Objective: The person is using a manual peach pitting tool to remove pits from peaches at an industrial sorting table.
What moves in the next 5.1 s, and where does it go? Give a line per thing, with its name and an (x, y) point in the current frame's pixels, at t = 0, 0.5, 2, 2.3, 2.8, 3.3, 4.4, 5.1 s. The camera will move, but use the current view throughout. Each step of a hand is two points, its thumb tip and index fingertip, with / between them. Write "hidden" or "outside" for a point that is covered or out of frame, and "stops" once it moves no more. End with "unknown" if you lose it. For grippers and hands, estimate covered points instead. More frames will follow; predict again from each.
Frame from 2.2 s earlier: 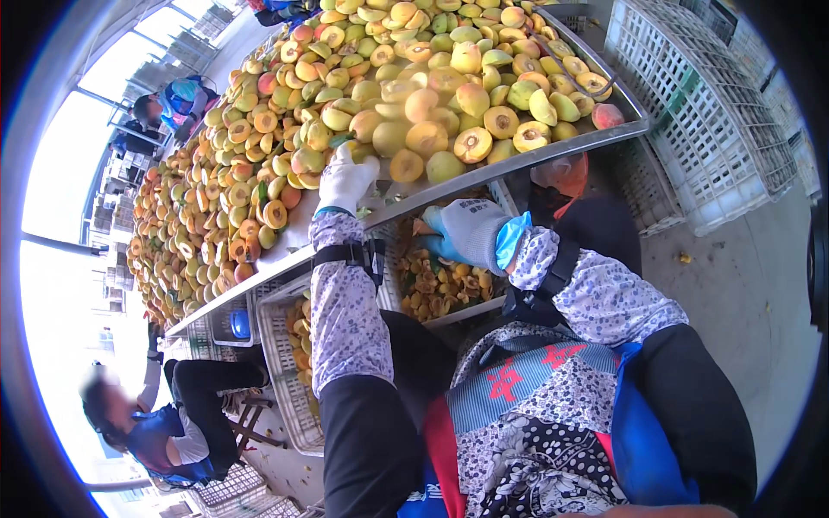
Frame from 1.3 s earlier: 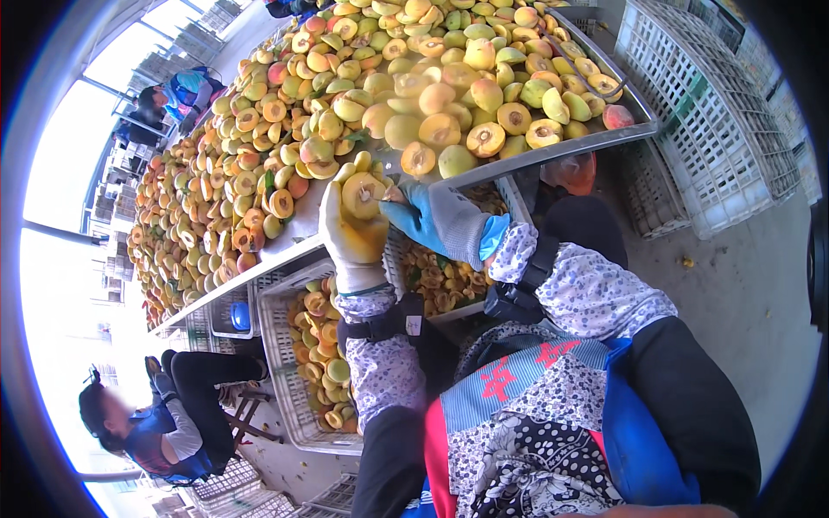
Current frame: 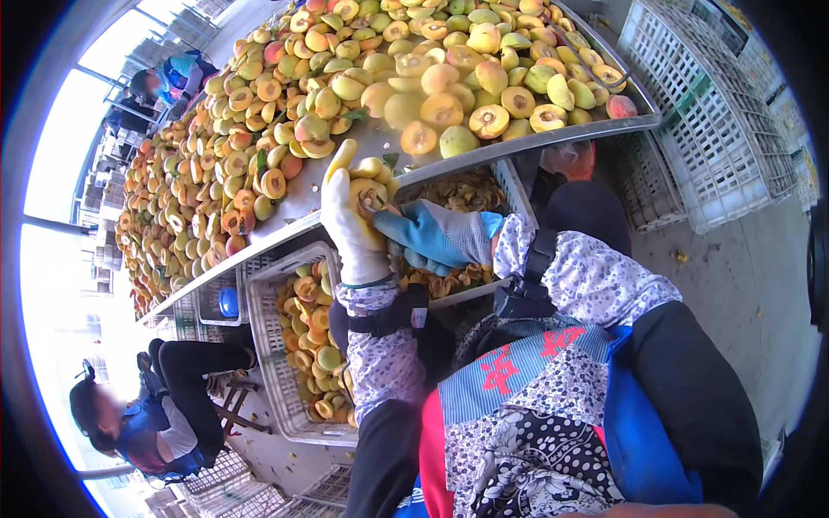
peach pitting tool: (387, 208) (398, 217) (443, 207) (419, 220) (409, 207) (404, 179) (403, 211) (393, 213)
yellow peach half: (368, 197) (382, 201) (285, 271) hidden hidden hidden hidden hidden
yellow peach half: (273, 184) (273, 184) (273, 184) (273, 184) (293, 170) (356, 176) (383, 196) (391, 204)
left hand: (337, 170)/(351, 146) (365, 167)/(381, 154) (261, 243)/(267, 225) (254, 200)/(243, 200) (294, 169)/(293, 159) (311, 164)/(357, 134) (344, 173)/(389, 166) (349, 180)/(390, 174)
right hand: (376, 218)/(393, 243) (380, 225)/(399, 243) (440, 213)/(454, 210) (420, 229)/(436, 221) (407, 220)/(421, 206) (400, 197)/(411, 183) (389, 213)/(420, 257) (390, 217)/(412, 273)

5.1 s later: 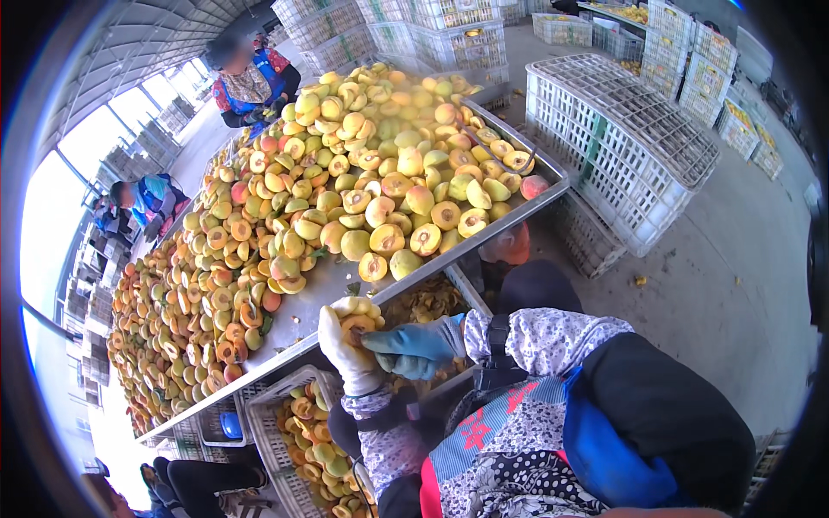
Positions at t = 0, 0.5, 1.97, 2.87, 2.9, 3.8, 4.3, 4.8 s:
peach pitting tool: (363, 334) (371, 351) (381, 303) (375, 333) (375, 332) (377, 356) (417, 353) (422, 345)
yellow peach half: (373, 267) (373, 267) (331, 296) (356, 327) (355, 327) (335, 339) hidden hidden
left hand: (323, 314)/(353, 303) (316, 322)/(350, 324) (323, 278)/(327, 272) (314, 311)/(333, 286) (314, 311)/(332, 286) (294, 323)/(313, 299) (318, 384)/(308, 384) (335, 455)/(322, 445)
right hand: (361, 338)/(389, 378) (364, 365)/(391, 378) (379, 319)/(384, 307) (369, 344)/(379, 344) (370, 344)/(381, 347) (390, 363)/(411, 366) (417, 362)/(430, 347) (422, 355)/(435, 342)

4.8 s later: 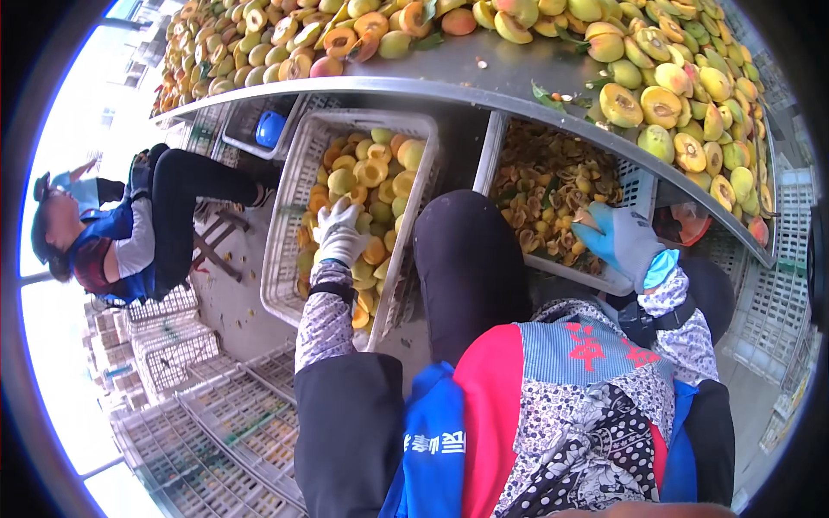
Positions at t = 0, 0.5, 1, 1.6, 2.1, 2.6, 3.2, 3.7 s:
peach pitting tool: (584, 218) (606, 224) (580, 209) (630, 172) (612, 144) (579, 158) (585, 164) (588, 172)
yellow peach half: (620, 105) (620, 105) (620, 105) (615, 102) (597, 120) (583, 137) (591, 141) (587, 152)
white plastic crate of peach halves: (355, 220) (353, 230) (376, 237) stops
left hand: (365, 229)/(360, 209) (304, 292)/(291, 277) (356, 273)/(352, 263) (624, 115)/(613, 76) (570, 77)/(595, 71) (561, 85)/(583, 91) (569, 94)/(590, 97) (581, 101)/(601, 123)
right hand: (579, 229)/(595, 227) (602, 235)/(615, 231) (579, 220)/(592, 217) (627, 182)/(632, 182) (606, 157)/(607, 155) (571, 167)/(565, 169) (574, 165)/(561, 180) (586, 168)/(568, 225)

